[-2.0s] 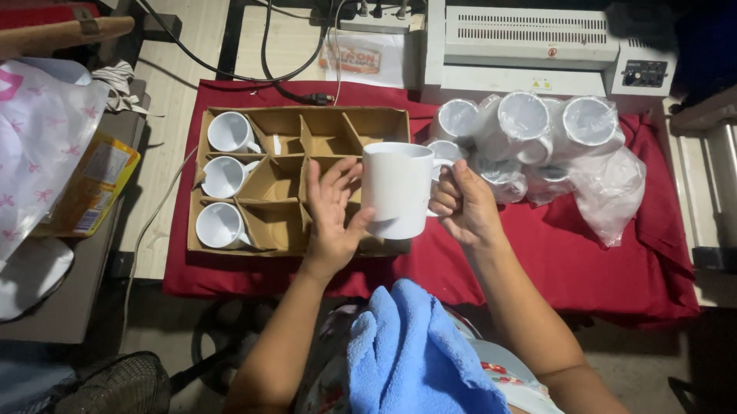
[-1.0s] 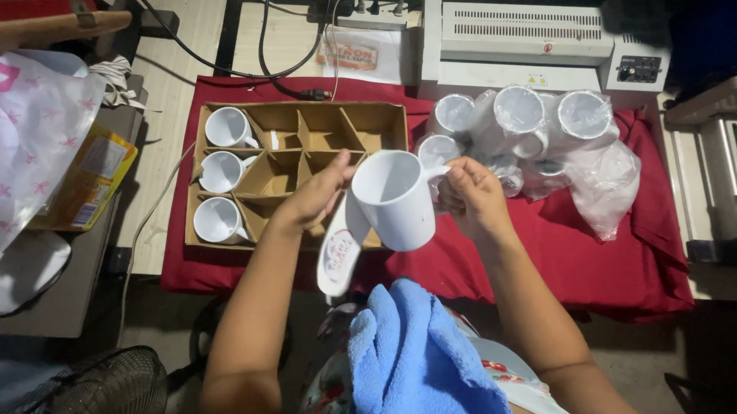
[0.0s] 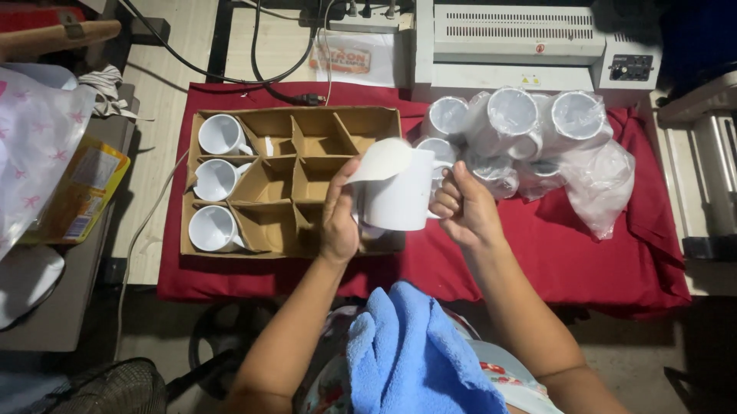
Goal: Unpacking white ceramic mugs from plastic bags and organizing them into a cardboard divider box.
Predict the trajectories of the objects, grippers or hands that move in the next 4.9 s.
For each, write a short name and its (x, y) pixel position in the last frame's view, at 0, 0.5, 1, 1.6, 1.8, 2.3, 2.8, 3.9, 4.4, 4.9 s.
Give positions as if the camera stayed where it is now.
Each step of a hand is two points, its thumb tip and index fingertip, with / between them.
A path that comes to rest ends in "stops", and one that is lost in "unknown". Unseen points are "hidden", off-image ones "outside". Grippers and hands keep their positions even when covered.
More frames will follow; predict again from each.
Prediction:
white ceramic mug: (398, 190) (400, 187) (394, 188) (401, 191) (398, 194) (398, 195) (387, 196) (382, 192) stops
printed white paper strip: (379, 163) (394, 139) (389, 203) (400, 206) (399, 208) (399, 208) (383, 211) (386, 217) (382, 219) (378, 222)
left hand: (350, 193)/(359, 164) (368, 183)/(363, 167) (375, 175)/(365, 160) (382, 203)/(383, 163) (377, 211)/(382, 170) (387, 216)/(389, 172) (368, 207)/(390, 186) (374, 221)/(389, 186) (371, 223)/(386, 185) (368, 227)/(380, 185)
right hand: (462, 163)/(449, 177) (465, 162)/(456, 179) (457, 161)/(449, 176) (465, 160)/(465, 180) (460, 162)/(462, 183) (455, 160)/(445, 172) (416, 195)/(418, 185) (418, 197)/(420, 197) (412, 201)/(416, 200) (395, 220)/(415, 203)

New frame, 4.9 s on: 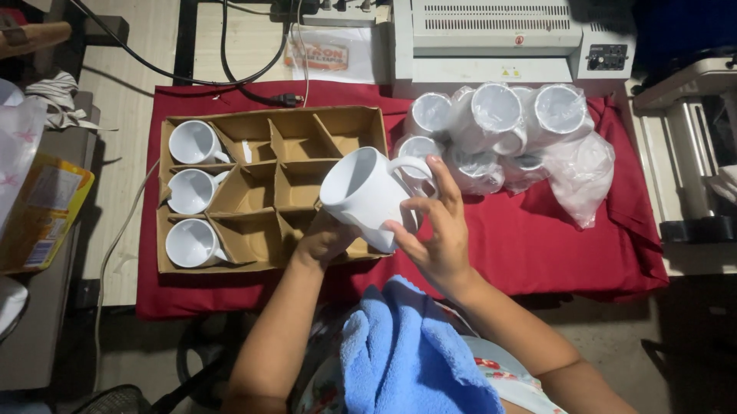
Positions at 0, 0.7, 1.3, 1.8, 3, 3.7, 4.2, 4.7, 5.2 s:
left hand: (358, 233)/(367, 187) (353, 232)/(366, 184) (360, 234)/(365, 183) (362, 234)/(367, 185) (365, 229)/(361, 177) (364, 225)/(365, 178) (352, 229)/(368, 191) (360, 231)/(380, 196) (363, 227)/(378, 178)
right hand: (386, 225)/(406, 207) (398, 211)/(404, 201) (398, 210)/(407, 203) (395, 215)/(403, 201) (406, 213)/(399, 206) (404, 227)/(400, 210) (399, 241)/(399, 236) (412, 224)/(397, 209) (415, 232)/(407, 217)

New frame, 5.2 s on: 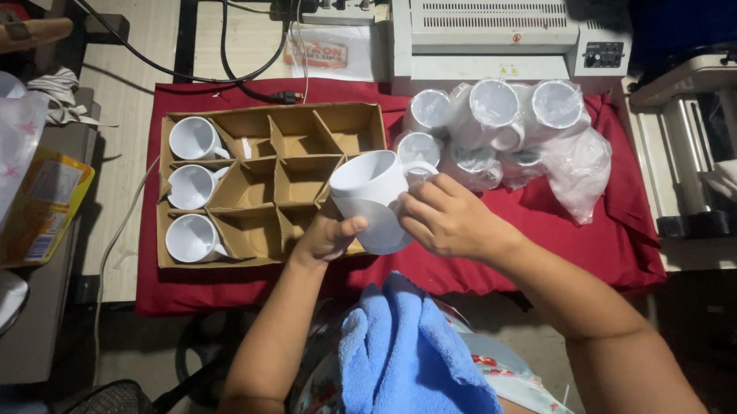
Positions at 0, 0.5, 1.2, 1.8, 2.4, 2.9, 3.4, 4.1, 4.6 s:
white ceramic mug: (373, 201) (373, 200) (380, 204) (375, 195) (373, 192) (373, 192) (376, 193) (375, 201) (362, 217)
printed white paper strip: (373, 220) (376, 216) (378, 212) (377, 207) (380, 213) (380, 215) (383, 223) (374, 224) (324, 218)
left hand: (363, 222)/(378, 174) (363, 220)/(373, 176) (365, 215)/(377, 183) (369, 211)/(370, 171) (379, 218)/(368, 171) (384, 225)/(367, 174) (391, 231)/(362, 168) (373, 235)/(378, 187) (361, 229)/(379, 182)
right hand: (416, 228)/(407, 212) (414, 222)/(413, 208) (437, 181)/(458, 160) (439, 195)/(443, 195) (412, 202)/(420, 198) (410, 203)/(421, 195) (422, 196)/(427, 195) (417, 218)/(444, 193) (433, 223)/(424, 191)

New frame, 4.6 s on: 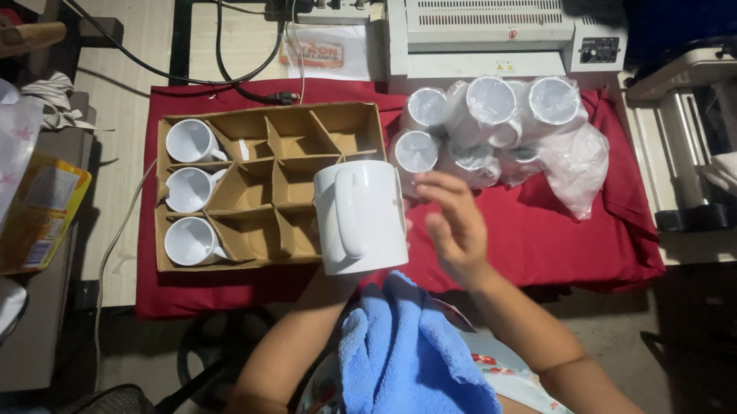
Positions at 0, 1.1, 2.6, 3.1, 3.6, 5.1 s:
white ceramic mug: (360, 216) (398, 220) (427, 249) (440, 238) (482, 239) (494, 226)
printed white paper strip: (322, 219) hidden (417, 213) hidden hidden hidden
bunch of crumpled plastic bags: (575, 167) (575, 167) (575, 167) (575, 167) (575, 167) (588, 181)
left hand: (359, 229)/(376, 181) (412, 245)/(384, 184) (414, 248)/(403, 219) (438, 258)/(425, 200) (461, 267)/(475, 199) (520, 231)/(527, 190)
right hand: (432, 222)/(422, 189) (442, 195)/(441, 174) (466, 232)/(450, 201) (484, 233)/(479, 206) (509, 233)/(507, 250) (624, 172)/(624, 165)

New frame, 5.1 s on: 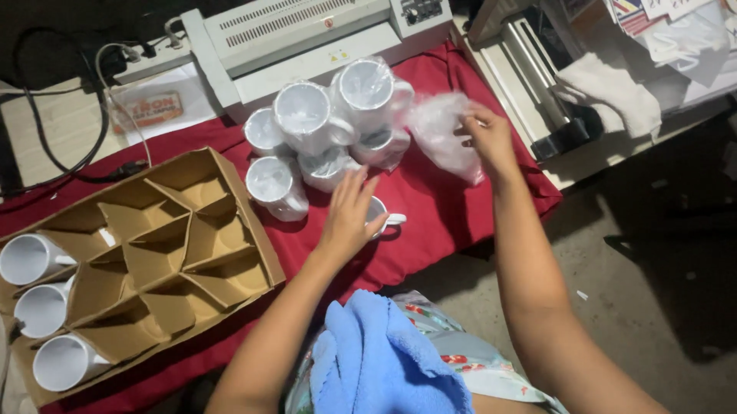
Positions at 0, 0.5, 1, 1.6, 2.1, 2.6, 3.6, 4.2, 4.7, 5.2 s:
white ceramic mug: (371, 216) (371, 216) (371, 216) (371, 216) (371, 216) (381, 208) (374, 238) (357, 222) (348, 217) (346, 212)
clear plastic bag: (443, 129) (450, 146) (381, 174) (352, 183) (317, 210) (323, 215) (353, 216) (348, 216) (351, 221) (350, 211)
left hand: (386, 215)/(372, 176) (458, 188)/(440, 156) (336, 168)/(338, 162) (336, 230)/(349, 224) (285, 206)/(274, 177) (299, 214)/(285, 189) (345, 229)/(355, 212) (333, 222)/(323, 193) (352, 243)/(353, 248) (349, 244)/(346, 231)
right hand: (463, 119)/(464, 112) (462, 155)/(458, 160) (431, 152)/(410, 153) (379, 166)/(371, 151) (365, 216)/(351, 205) (389, 198)/(400, 201) (395, 214)/(384, 213) (371, 205)/(376, 200) (358, 199)/(368, 201) (388, 205)/(391, 203)

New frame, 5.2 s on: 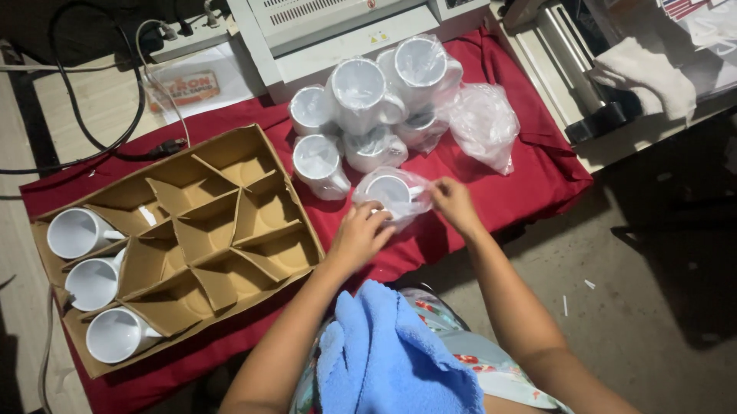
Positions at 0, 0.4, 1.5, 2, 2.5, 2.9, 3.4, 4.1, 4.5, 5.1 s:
white ceramic mug: (388, 197) (382, 200) (388, 208) (384, 199) (318, 123) (318, 115) (323, 111) stops
clear plastic bag: (390, 195) (391, 193) (387, 206) (384, 199) (319, 129) (318, 120) (324, 119) stops
white ceramic mug: (76, 233) (76, 233) (76, 233) (76, 233) (76, 233) (76, 233) (76, 233) (60, 227) (17, 230) (200, 218)
left hand: (391, 229)/(387, 215) (383, 227)/(385, 222) (389, 237)/(381, 225) (379, 229)/(373, 212) (306, 211)/(288, 186) (294, 218)/(277, 198) (99, 246)/(84, 240) (90, 237)/(94, 231) (22, 244)/(24, 241) (193, 218)/(199, 215)
right hand: (425, 192)/(427, 190) (433, 176)/(429, 177) (395, 232)/(399, 212) (397, 226)/(398, 223) (316, 159)/(323, 151) (320, 149)/(323, 137) (252, 191)/(244, 165) (244, 239)/(238, 221) (245, 240)/(240, 222) (253, 226)/(235, 212)

